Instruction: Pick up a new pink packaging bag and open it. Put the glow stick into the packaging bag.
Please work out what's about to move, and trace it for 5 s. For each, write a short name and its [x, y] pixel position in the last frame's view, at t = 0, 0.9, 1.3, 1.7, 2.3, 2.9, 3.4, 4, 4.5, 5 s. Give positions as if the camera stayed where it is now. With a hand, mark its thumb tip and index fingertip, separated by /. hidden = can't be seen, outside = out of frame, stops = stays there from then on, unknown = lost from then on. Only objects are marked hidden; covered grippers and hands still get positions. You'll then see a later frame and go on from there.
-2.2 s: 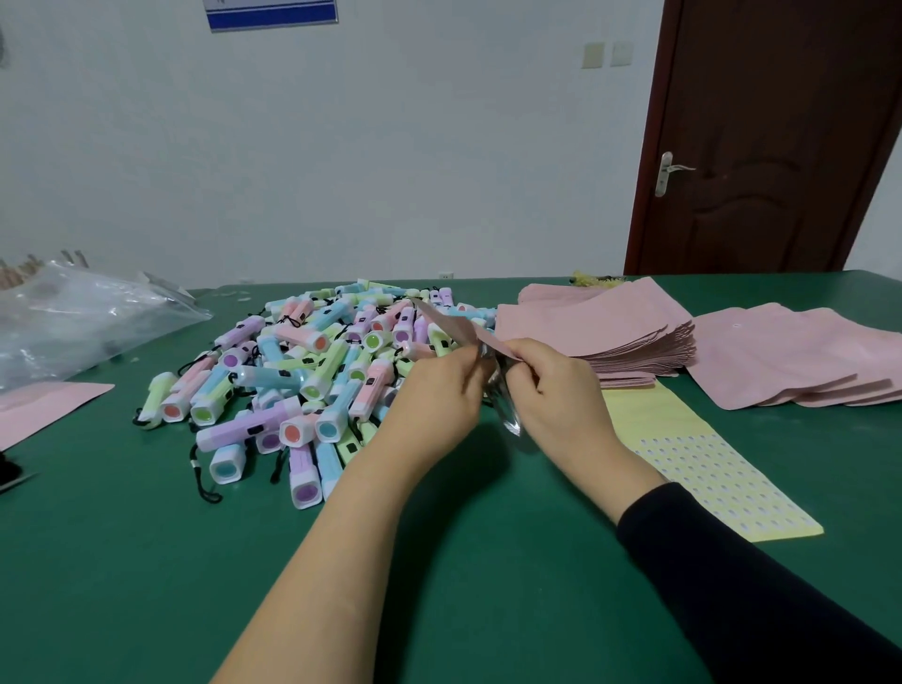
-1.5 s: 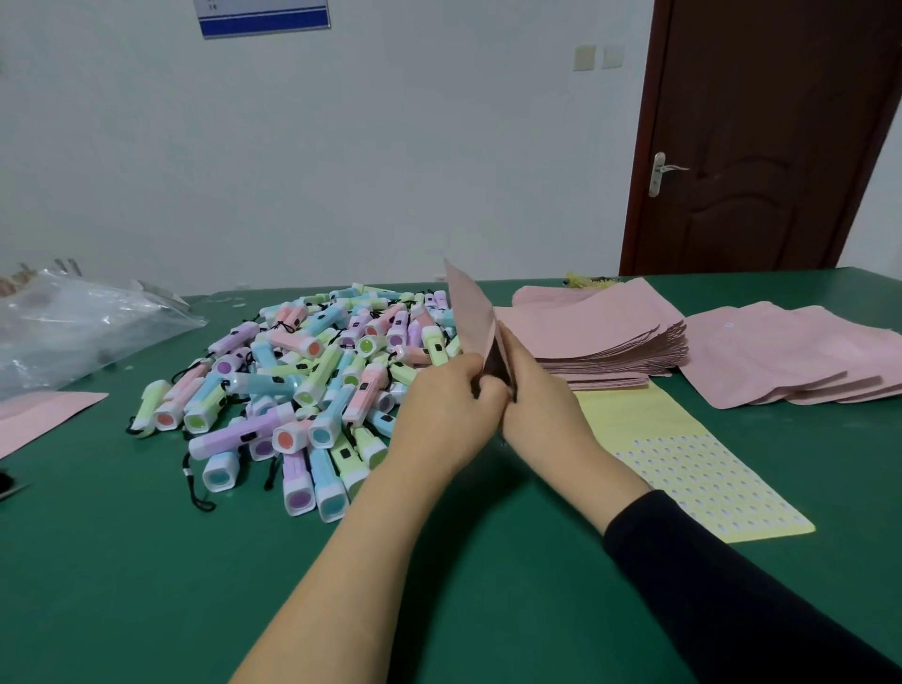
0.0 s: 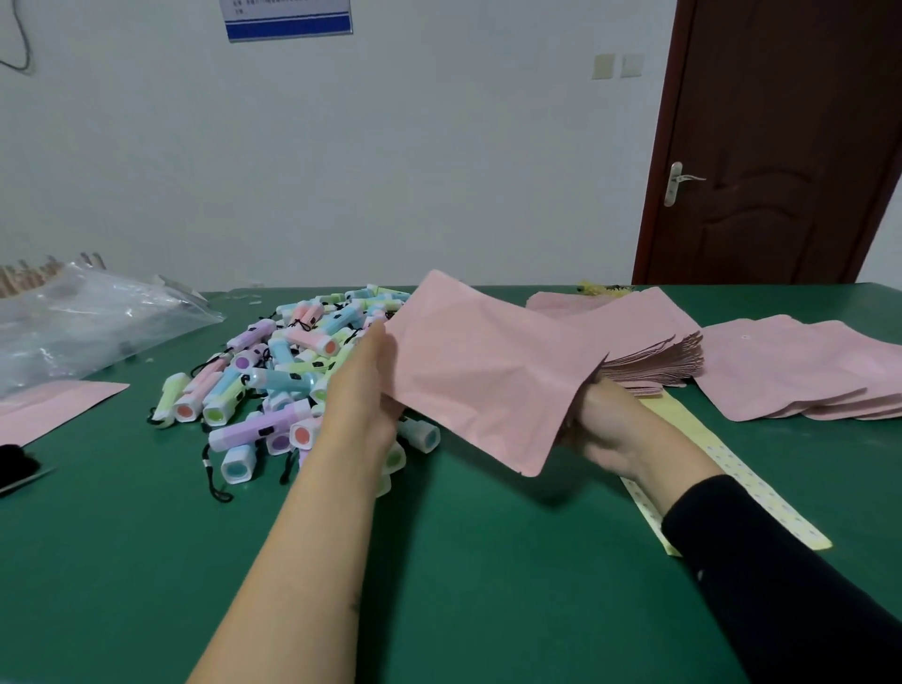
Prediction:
pink zip packaging bag: [486, 369] [496, 364] [490, 320] [488, 329] [463, 347] [384, 317] [458, 333] [464, 319] [471, 301] [505, 294]
light blue glow stick: [411, 429] [411, 429] [411, 429] [411, 429] [434, 408] [456, 387] [489, 303] [467, 348] [463, 336] hidden
left hand: [387, 324]/[397, 333] [384, 331]/[387, 331] [520, 329]/[534, 343] [530, 340]/[568, 362] [444, 313]/[497, 332] [318, 300]/[419, 301] [398, 304]/[500, 309] [402, 295]/[514, 311] [392, 287]/[530, 312] [424, 282]/[529, 320]
right hand: [519, 381]/[510, 385] [529, 380]/[516, 370] [521, 380]/[484, 313] [522, 387]/[505, 302] [529, 344]/[551, 307] [471, 376]/[472, 354] [515, 288]/[537, 270] [563, 319]/[536, 282] [539, 359]/[532, 336] [538, 339]/[528, 336]

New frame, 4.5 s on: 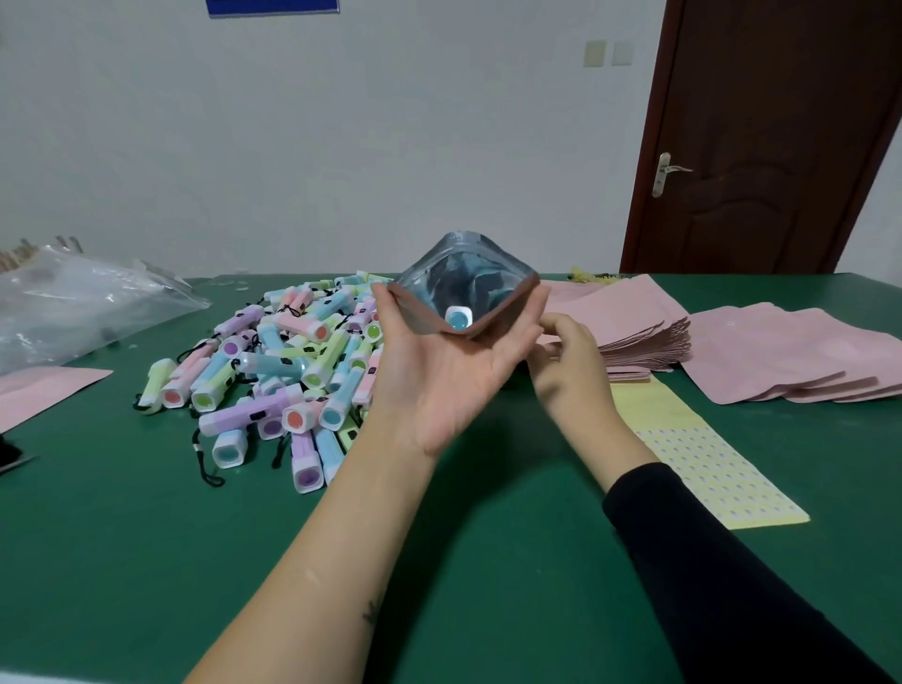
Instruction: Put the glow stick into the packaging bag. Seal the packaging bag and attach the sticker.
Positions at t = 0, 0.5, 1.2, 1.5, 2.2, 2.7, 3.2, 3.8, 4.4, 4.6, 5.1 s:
pink zip packaging bag: [465, 285] [500, 277] [503, 343] [502, 331] [487, 356] [491, 380] [489, 391] [488, 411] [490, 418] stops
left hand: [386, 269]/[524, 295] [419, 263]/[523, 303] [475, 386]/[471, 381] [479, 384]/[477, 365] [475, 370]/[466, 359] [481, 361]/[474, 360] [478, 354]/[476, 359] [482, 354]/[478, 358] [484, 367]/[475, 363] [487, 365]/[478, 360] [488, 382]/[479, 377]
right hand: [532, 343]/[524, 321] [531, 323]/[522, 319] [537, 324]/[527, 330] [519, 348]/[519, 343] [498, 356]/[504, 352] [495, 364]/[498, 362] [490, 362]/[494, 364] [490, 367]/[491, 365] [487, 374]/[492, 374] stops

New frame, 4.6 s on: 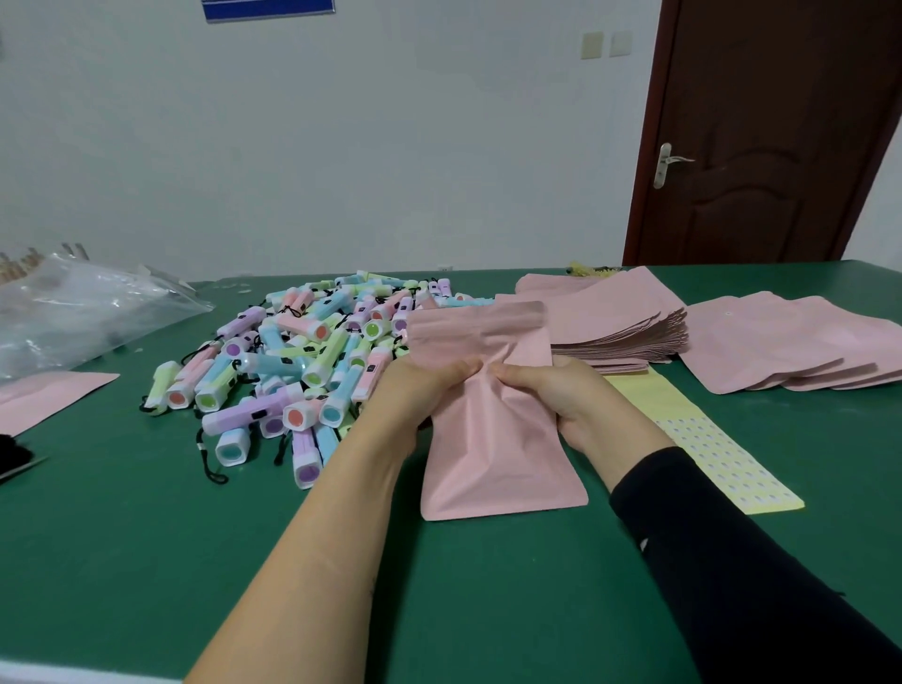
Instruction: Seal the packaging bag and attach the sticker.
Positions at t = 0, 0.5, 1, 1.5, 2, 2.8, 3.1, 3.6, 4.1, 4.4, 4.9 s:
pink zip packaging bag: [492, 410] [489, 413] [495, 421] [496, 419] [511, 420] [508, 433] [505, 443] [496, 457] [494, 463] [491, 467] [500, 460]
left hand: [482, 360]/[475, 356] [484, 377]/[476, 372] [478, 366]/[464, 349] [454, 346]/[440, 334] [435, 373]/[449, 379] [459, 372]/[450, 376] [470, 368]/[460, 375] [475, 363]/[470, 372] [490, 350]/[488, 353] [483, 351]/[485, 357] [476, 352]/[470, 369]
right hand: [487, 374]/[493, 369] [483, 376]/[490, 369] [491, 383]/[497, 368] [491, 383]/[496, 372] [508, 386]/[527, 389] [492, 398]/[502, 391] [485, 407]/[491, 402] [476, 414]/[479, 406] [470, 418]/[484, 417] [465, 423]/[489, 424] [472, 418]/[479, 412]

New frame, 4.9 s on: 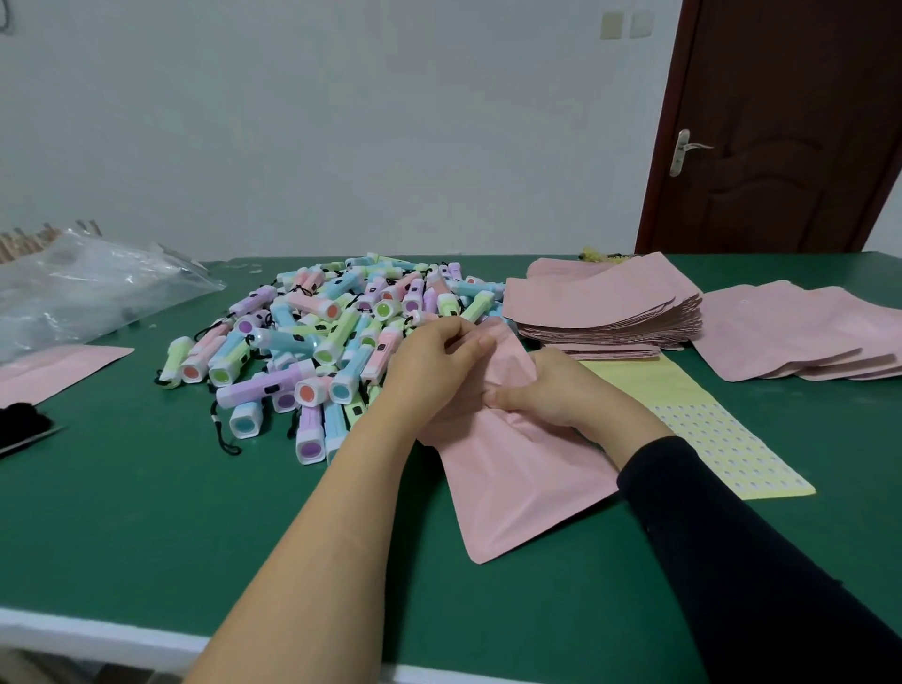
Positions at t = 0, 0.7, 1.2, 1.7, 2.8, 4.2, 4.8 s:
pink zip packaging bag: [509, 440] [522, 430] [526, 417] [535, 408] [513, 363] [504, 329] [496, 377]
left hand: [488, 332]/[482, 349] [476, 342]/[458, 361] [471, 333]/[465, 347] [452, 335]/[449, 352] [490, 341]/[497, 343] [554, 344]/[481, 270] [495, 328]/[458, 300]
right hand: [482, 398]/[489, 392] [492, 389]/[497, 383] [498, 371]/[507, 367] [509, 359]/[521, 360] [524, 313]/[525, 322] [537, 288]/[503, 300] [529, 335]/[508, 339]

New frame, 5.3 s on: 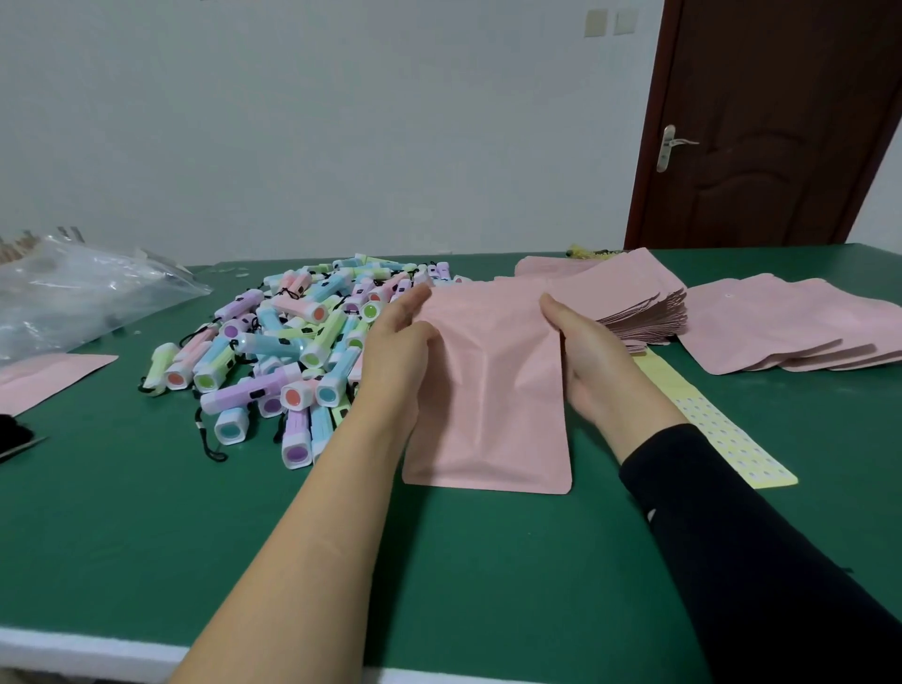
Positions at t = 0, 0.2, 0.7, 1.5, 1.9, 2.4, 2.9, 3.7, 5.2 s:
pink zip packaging bag: [489, 384] [495, 381] [453, 411] [453, 411] [453, 411] [453, 411] [453, 411] [469, 414] [501, 408]
left hand: [427, 343]/[432, 285] [429, 342]/[436, 285] [399, 336]/[396, 299] [594, 402]/[583, 385] [589, 394]/[583, 386] [582, 381]/[577, 388] [582, 383]/[575, 388] [491, 352]/[457, 335] [453, 329]/[463, 317]
right hand: [531, 297]/[513, 307] [536, 296]/[518, 303] [610, 338]/[592, 321] [609, 414]/[599, 379] [605, 407]/[602, 396] [602, 396]/[599, 388] [600, 390]/[602, 388] [528, 360]/[528, 354] [524, 344]/[525, 335]

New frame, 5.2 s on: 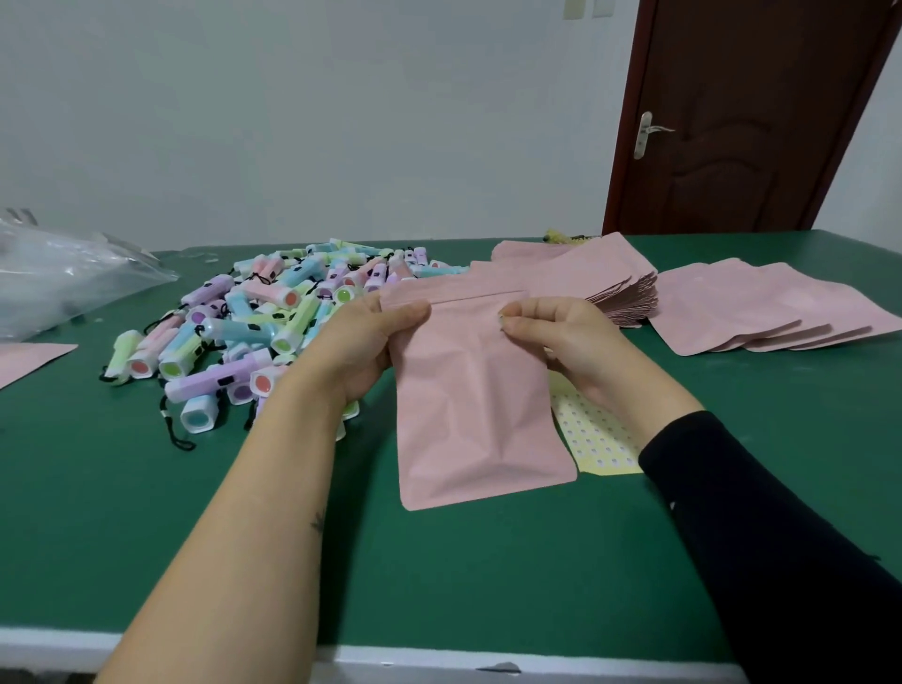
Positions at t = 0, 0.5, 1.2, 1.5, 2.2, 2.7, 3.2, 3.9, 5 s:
pink zip packaging bag: [474, 391] [498, 317] [480, 347] [477, 345] [480, 350] [483, 351] [486, 347] [464, 325] [489, 292]
small round sticker: hidden hidden hidden [527, 299] [521, 301] [519, 300] [525, 302] [489, 272] [517, 249]
left hand: [427, 312]/[437, 300] [487, 284]/[460, 248] [432, 295]/[447, 300] [431, 291]/[426, 291] [433, 296]/[456, 305] [436, 298]/[458, 307] [437, 292]/[454, 297] [416, 290]/[439, 293] [468, 367]/[480, 327]
right hand: [498, 327]/[498, 318] [539, 263]/[548, 252] [546, 281]/[541, 278] [533, 293]/[520, 300] [528, 300]/[523, 305] [527, 301]/[516, 301] [524, 288]/[522, 298] [488, 341]/[490, 336] [498, 337]/[504, 323]

